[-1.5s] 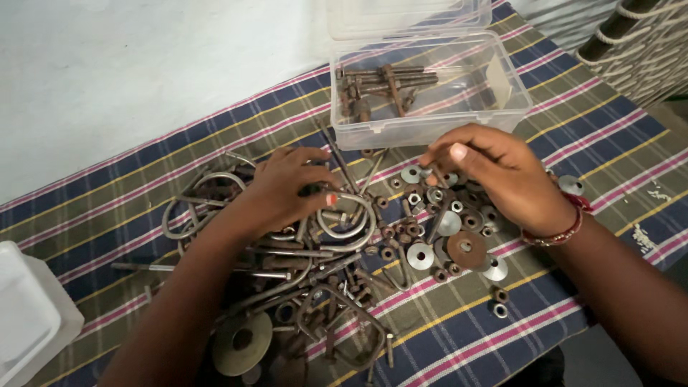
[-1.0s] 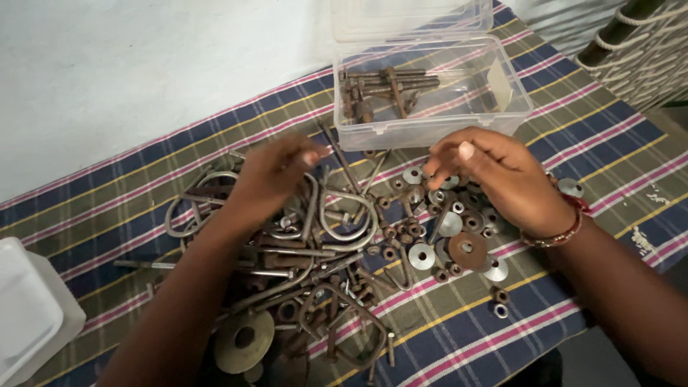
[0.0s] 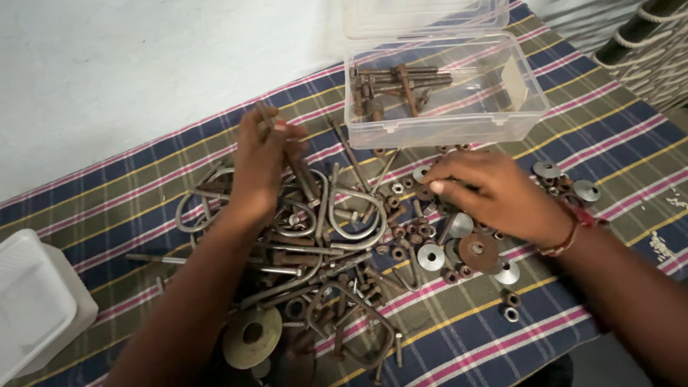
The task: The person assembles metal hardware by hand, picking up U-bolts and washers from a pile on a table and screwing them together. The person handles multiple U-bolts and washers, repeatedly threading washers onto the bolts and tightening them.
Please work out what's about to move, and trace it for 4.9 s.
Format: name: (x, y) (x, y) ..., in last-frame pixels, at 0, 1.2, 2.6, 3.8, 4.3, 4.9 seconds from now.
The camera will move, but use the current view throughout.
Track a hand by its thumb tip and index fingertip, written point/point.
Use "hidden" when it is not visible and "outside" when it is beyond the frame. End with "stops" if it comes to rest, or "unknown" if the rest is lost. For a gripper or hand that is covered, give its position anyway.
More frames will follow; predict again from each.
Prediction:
long rusty bolt: (295, 163) hidden hidden hidden (402, 216) (400, 212)
left hand: (279, 120)/(278, 110) (368, 197)/(369, 175) (387, 193)/(391, 188) (402, 215)/(399, 205) (407, 225)/(389, 208) (401, 231)/(388, 214)
right hand: (435, 191)/(424, 183) (420, 238)/(405, 220) (674, 81)/(612, 83) (484, 224)/(483, 208) (432, 230)/(430, 214) (421, 225)/(422, 203)

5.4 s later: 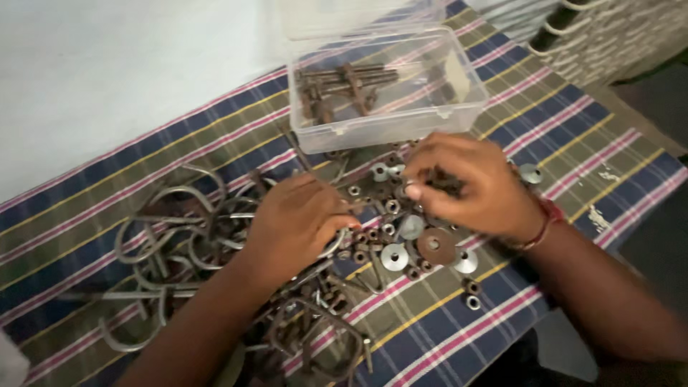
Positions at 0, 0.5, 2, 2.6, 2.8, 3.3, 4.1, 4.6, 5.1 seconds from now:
long rusty bolt: (355, 205) (358, 206) (361, 220) (359, 218) (359, 219) (359, 223) (364, 206) (362, 207) (365, 218)
left hand: (358, 229)/(343, 215) (360, 227)/(344, 215) (362, 250)/(344, 225) (361, 247)/(342, 225) (362, 244)/(341, 229) (360, 243)/(338, 232) (361, 227)/(353, 206) (353, 221)/(348, 205) (356, 226)/(354, 219)
right hand: (409, 190)/(413, 177) (455, 231)/(457, 217) (386, 227)/(378, 214) (382, 226)/(375, 209) (379, 223)/(378, 208) (375, 227)/(373, 210) (385, 212)/(385, 200) (383, 219)/(383, 197) (384, 222)/(386, 216)

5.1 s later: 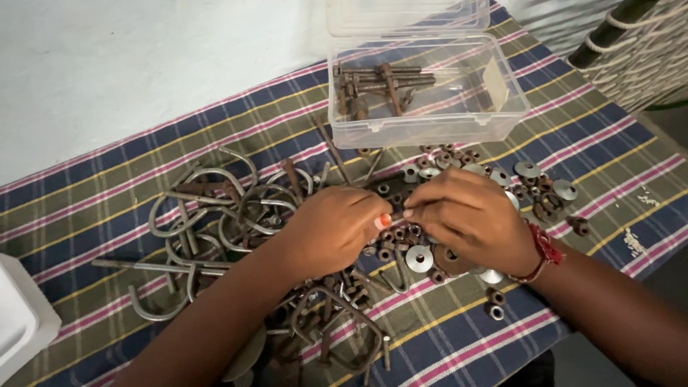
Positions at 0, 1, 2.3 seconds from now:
long rusty bolt: (394, 217) (392, 222) (393, 203)
left hand: (385, 224)/(383, 217) (377, 218)/(377, 216) (383, 212)/(377, 204)
right hand: (414, 222)/(419, 216) (409, 233)/(407, 213) (461, 288)/(444, 268)

